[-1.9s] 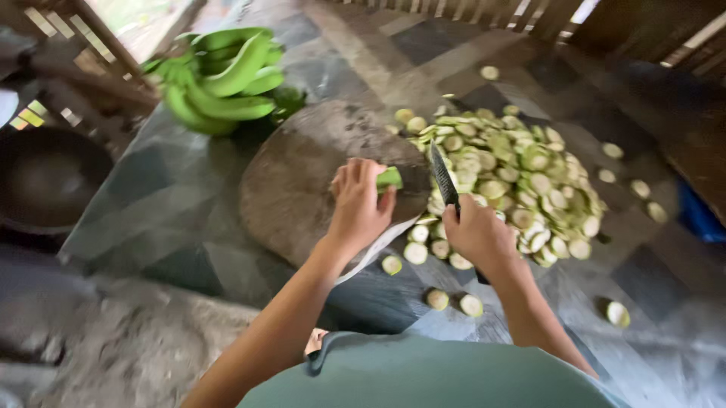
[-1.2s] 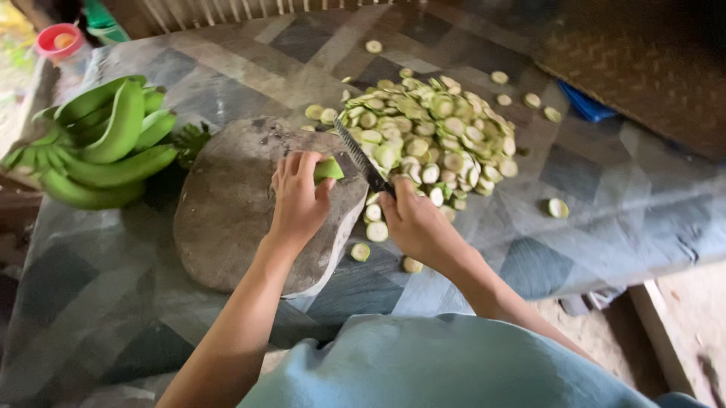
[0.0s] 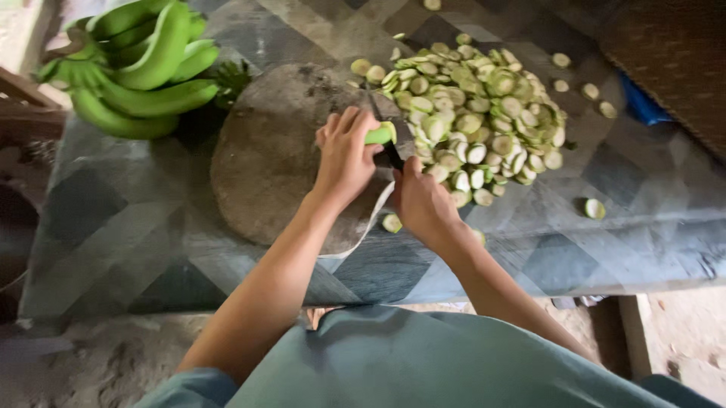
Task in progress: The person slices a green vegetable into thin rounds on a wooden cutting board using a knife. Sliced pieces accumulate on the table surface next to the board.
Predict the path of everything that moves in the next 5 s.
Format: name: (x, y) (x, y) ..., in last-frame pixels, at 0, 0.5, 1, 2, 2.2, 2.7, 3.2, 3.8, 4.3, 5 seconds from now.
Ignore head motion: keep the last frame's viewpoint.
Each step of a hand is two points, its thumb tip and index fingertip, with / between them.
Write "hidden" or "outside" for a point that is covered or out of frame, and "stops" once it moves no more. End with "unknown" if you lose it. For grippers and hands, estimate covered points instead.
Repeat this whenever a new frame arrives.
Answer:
black-handled kitchen knife: (388, 144) (399, 124) (402, 142) (427, 123) (409, 123) (399, 127) (401, 133) (405, 131) (400, 125) (397, 130)
right hand: (399, 178)/(412, 174) (407, 160)/(422, 167) (410, 167)/(421, 174) (429, 145)/(449, 150) (420, 155)/(438, 163) (408, 162)/(428, 163) (409, 171)/(429, 173) (411, 157)/(430, 159) (407, 158)/(427, 161) (404, 164)/(423, 163)

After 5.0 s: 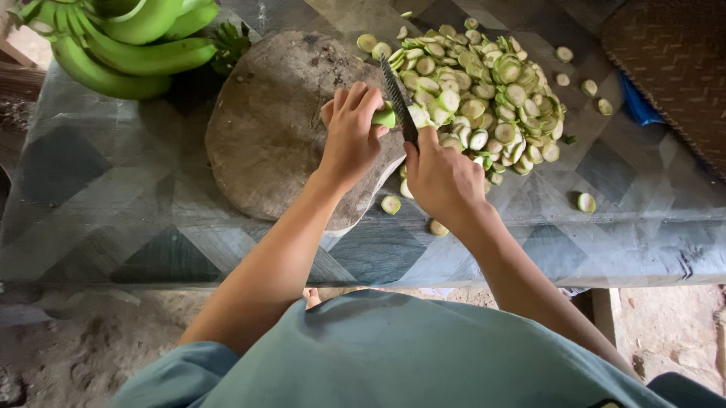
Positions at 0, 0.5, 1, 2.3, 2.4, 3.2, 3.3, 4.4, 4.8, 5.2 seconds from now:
black-handled kitchen knife: (403, 112) (393, 117) (448, 104) (405, 118) (403, 118) (428, 122) (435, 101) (399, 118) (375, 118) (383, 118)
cut green banana piece: (383, 117) (383, 115) (382, 117) (381, 119) (380, 120) (376, 121) (377, 120) (378, 123) (366, 123) (373, 137)
round green banana slice: hidden hidden hidden hidden hidden hidden hidden hidden (385, 127) (406, 124)
left hand: (384, 126)/(381, 113) (376, 126)/(382, 109) (384, 129)/(383, 106) (378, 124)/(379, 115) (377, 124)/(379, 114) (373, 129)/(377, 110) (375, 127)/(377, 109) (377, 128)/(378, 117) (363, 136)/(369, 119) (362, 150)/(375, 123)
right hand: (407, 148)/(426, 149) (398, 146)/(414, 143) (449, 130)/(463, 137) (410, 150)/(428, 153) (410, 151)/(429, 152) (429, 144)/(447, 146) (434, 134)/(452, 137) (403, 153)/(422, 154) (380, 153)/(401, 144) (391, 141)/(405, 140)

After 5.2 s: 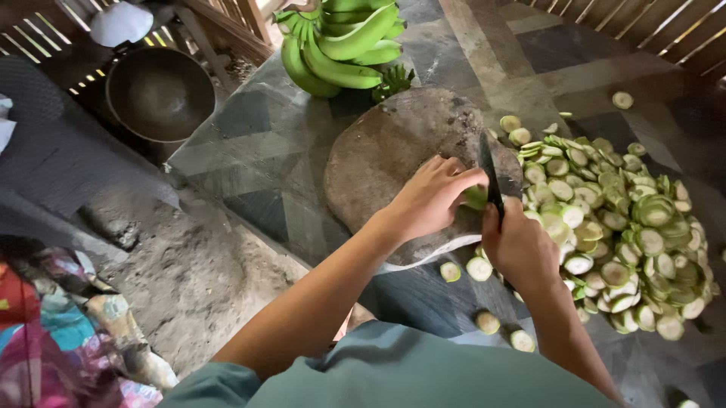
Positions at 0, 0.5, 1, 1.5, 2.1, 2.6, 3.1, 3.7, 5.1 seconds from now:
black-handled kitchen knife: (492, 185) (501, 190) (490, 185) (489, 177) (484, 178) (475, 180) (483, 185) (557, 141) (481, 187)
cut green banana piece: (473, 196) (471, 188) (463, 176) (462, 176) (461, 176) (459, 178) stops
round green banana slice: (509, 201) (539, 212) (539, 212) (539, 212) (539, 212) (539, 212) (539, 212) hidden hidden
left hand: (457, 203)/(482, 186) (461, 201)/(465, 177) (450, 190)/(460, 165) (443, 190)/(456, 164) (442, 188)/(456, 162) (443, 190)/(455, 168) (450, 190)/(459, 168) (451, 190)/(459, 167) (454, 188)/(455, 175)
right hand: (488, 209)/(503, 214) (506, 222)/(518, 223) (494, 221)/(509, 220) (494, 219)/(509, 217) (490, 218)/(507, 218) (479, 215)/(494, 211) (495, 221)/(509, 220) (546, 192)/(556, 195) (491, 233)/(507, 226)

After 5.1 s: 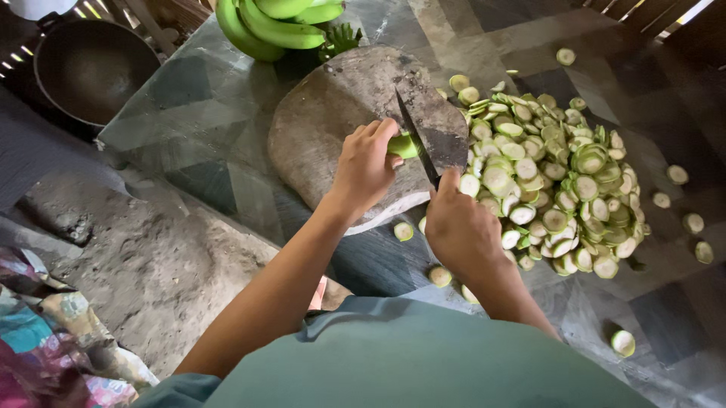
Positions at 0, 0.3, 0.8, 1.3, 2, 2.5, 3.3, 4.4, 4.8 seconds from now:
black-handled kitchen knife: (421, 150) (418, 149) (409, 141) (485, 163) (438, 158) (436, 162) (437, 161) (432, 165) (433, 168)
cut green banana piece: (400, 146) (400, 147) (398, 148) (406, 148) (415, 149) (427, 158) (430, 159) stops
left hand: (397, 154)/(395, 139) (398, 155)/(394, 142) (394, 159)/(396, 141) (404, 159)/(405, 139) (408, 159)/(415, 139) (415, 165)/(427, 147) (418, 163)/(420, 160) (423, 165)/(424, 155) (424, 162)/(421, 157)
right hand: (433, 194)/(450, 188) (433, 197)/(448, 190) (424, 201)/(436, 180) (482, 200)/(502, 200) (425, 195)/(443, 206) (419, 199)/(436, 209) (415, 197)/(434, 202) (415, 202)/(435, 210) (416, 217)/(434, 208)

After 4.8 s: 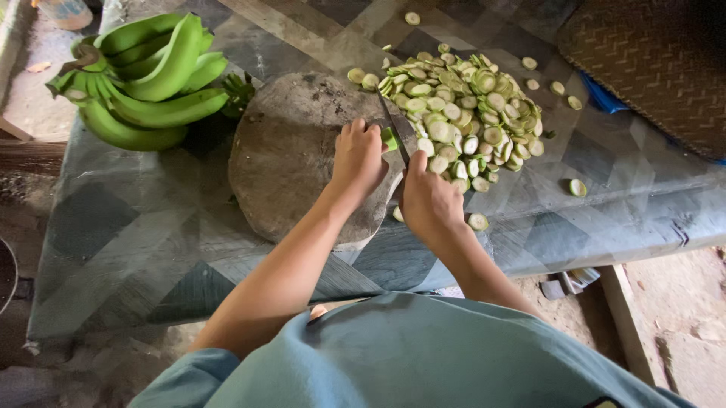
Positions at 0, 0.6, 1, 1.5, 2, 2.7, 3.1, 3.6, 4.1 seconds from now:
black-handled kitchen knife: (400, 141) (397, 136) (424, 118) (402, 141) (401, 148) (399, 132) (397, 142) (384, 138) (431, 129)
left hand: (382, 143)/(377, 141) (377, 148)/(378, 130) (381, 149)/(383, 129) (378, 153)/(374, 134) (377, 150)/(374, 137) (376, 153)/(372, 132) (374, 153)/(372, 134) (377, 160)/(373, 131) (377, 151)/(375, 127)
right hand: (412, 184)/(420, 169) (403, 171)/(421, 166) (434, 142)/(447, 153) (405, 172)/(423, 173) (407, 180)/(421, 182) (405, 163)/(418, 169) (399, 171)/(416, 174) (385, 165)/(400, 162) (431, 142)/(447, 148)

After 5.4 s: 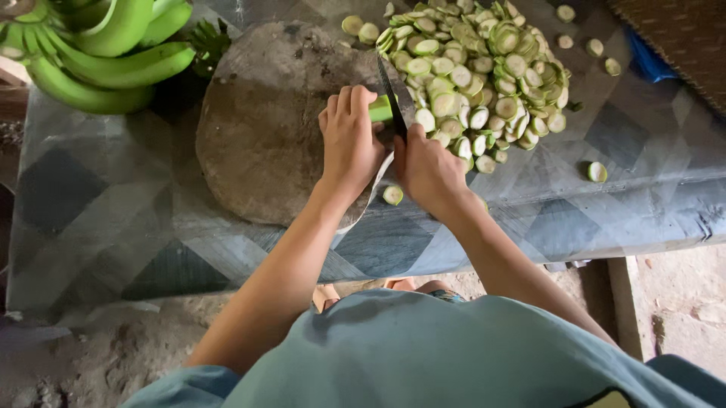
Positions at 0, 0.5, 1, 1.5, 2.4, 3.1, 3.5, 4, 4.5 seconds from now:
black-handled kitchen knife: (395, 109) (491, 51) (435, 121) (419, 117) (399, 126) (402, 124) (392, 111) (409, 102) (398, 115)
right hand: (399, 142)/(416, 144) (487, 94)/(506, 101) (432, 152)/(454, 146) (424, 153)/(442, 161) (410, 161)/(410, 178) (415, 158)/(411, 178) (400, 134)/(396, 153) (424, 136)/(416, 166) (411, 149)/(409, 168)

